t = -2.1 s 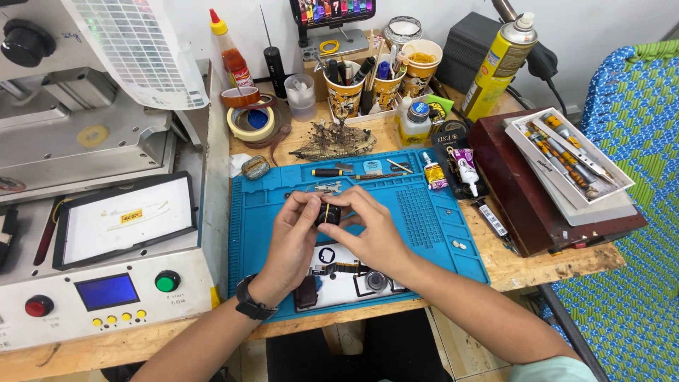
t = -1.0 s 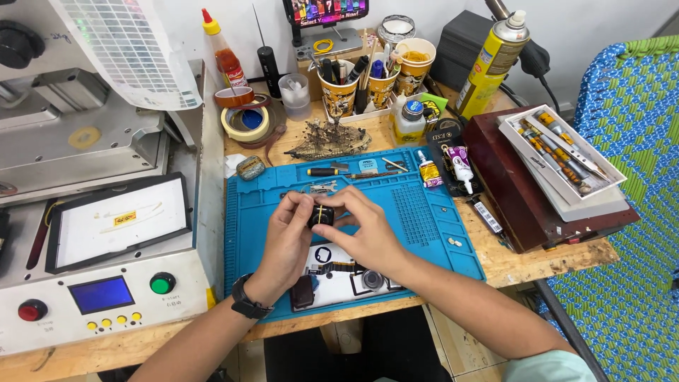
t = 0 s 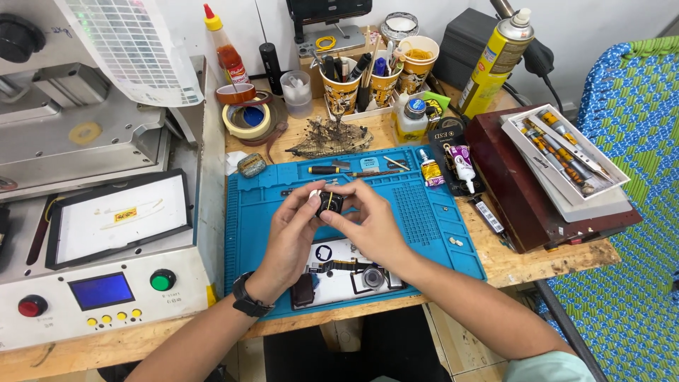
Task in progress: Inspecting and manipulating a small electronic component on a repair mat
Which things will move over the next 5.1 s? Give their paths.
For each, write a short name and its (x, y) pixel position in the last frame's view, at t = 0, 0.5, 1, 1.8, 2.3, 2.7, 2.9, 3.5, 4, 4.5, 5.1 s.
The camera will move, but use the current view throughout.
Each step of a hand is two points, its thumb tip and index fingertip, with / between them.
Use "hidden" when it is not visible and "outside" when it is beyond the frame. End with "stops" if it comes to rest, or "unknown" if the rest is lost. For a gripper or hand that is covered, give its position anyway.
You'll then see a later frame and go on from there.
small black and white device with yellow rubber band: (329, 203) (329, 205) (328, 205) (330, 214) (326, 219) (334, 218) (332, 228) (328, 228) (331, 232) (338, 211) (329, 214)
left hand: (314, 197)/(322, 182) (312, 197)/(321, 185) (313, 196)/(322, 184) (320, 198)/(322, 192) (318, 197)/(319, 197) (330, 213)/(321, 222) (429, 295)/(396, 299) (487, 346)/(514, 339) (427, 317)/(453, 303) (324, 200)/(335, 190) (318, 199)/(330, 187)
right hand: (325, 214)/(330, 188) (323, 218)/(327, 192) (323, 218)/(327, 192) (320, 228)/(326, 198) (315, 235)/(323, 201) (323, 220)/(311, 207) (330, 205)/(311, 219) (318, 221)/(310, 225) (321, 215)/(317, 227) (337, 194)/(325, 200) (315, 228)/(308, 196)

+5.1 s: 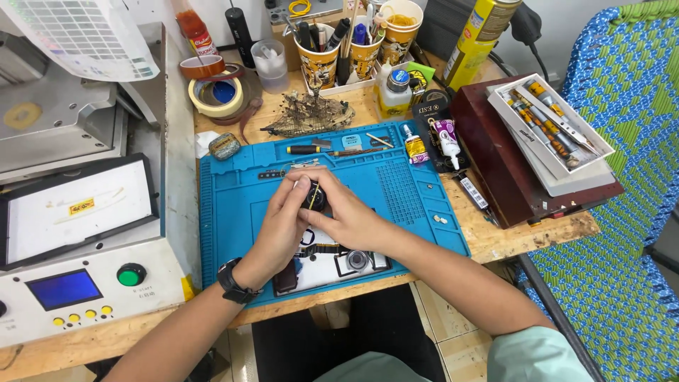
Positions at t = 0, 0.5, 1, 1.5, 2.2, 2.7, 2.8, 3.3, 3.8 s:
left hand: (301, 179)/(314, 166) (301, 183)/(311, 165) (301, 186)/(310, 166) (300, 187)/(309, 165) (301, 187)/(314, 168) (297, 190)/(310, 176) (304, 193)/(315, 177) (313, 189)/(325, 178) (300, 188)/(311, 191)
right hand: (299, 210)/(290, 176) (297, 215)/(288, 179) (298, 216)/(286, 174) (296, 216)/(287, 171) (298, 218)/(287, 172) (303, 218)/(299, 166) (304, 219)/(298, 171) (302, 222)/(295, 168) (303, 221)/(315, 149)

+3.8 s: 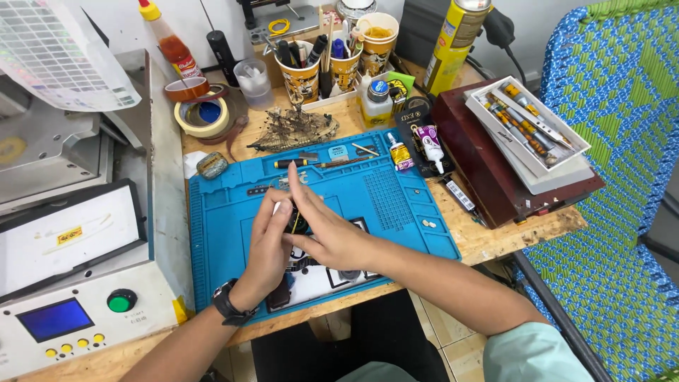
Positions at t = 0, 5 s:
small black and white device with yellow rubber band: (294, 218) (287, 203)
left hand: (281, 203)/(293, 205) (274, 193)/(286, 188)

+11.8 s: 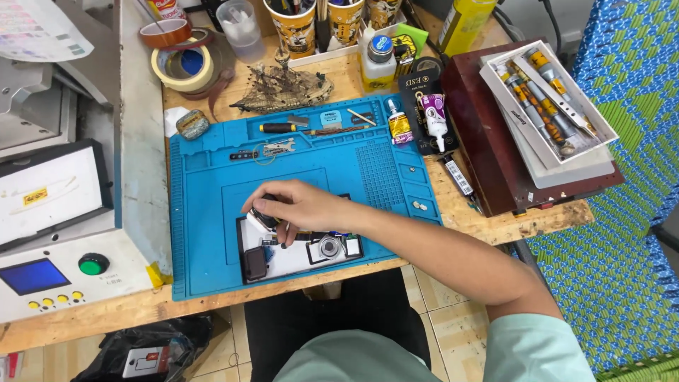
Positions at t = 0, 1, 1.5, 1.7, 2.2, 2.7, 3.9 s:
small black and white device with yellow rubber band: (264, 215) (269, 216) (262, 194) (260, 189) (268, 189) (263, 178) (247, 176)
right hand: (258, 202)/(245, 207) (261, 201)/(249, 208) (268, 170)/(239, 180) (263, 174)/(238, 172) (256, 182)/(252, 183) (265, 167)/(250, 151) (249, 175)/(240, 126)

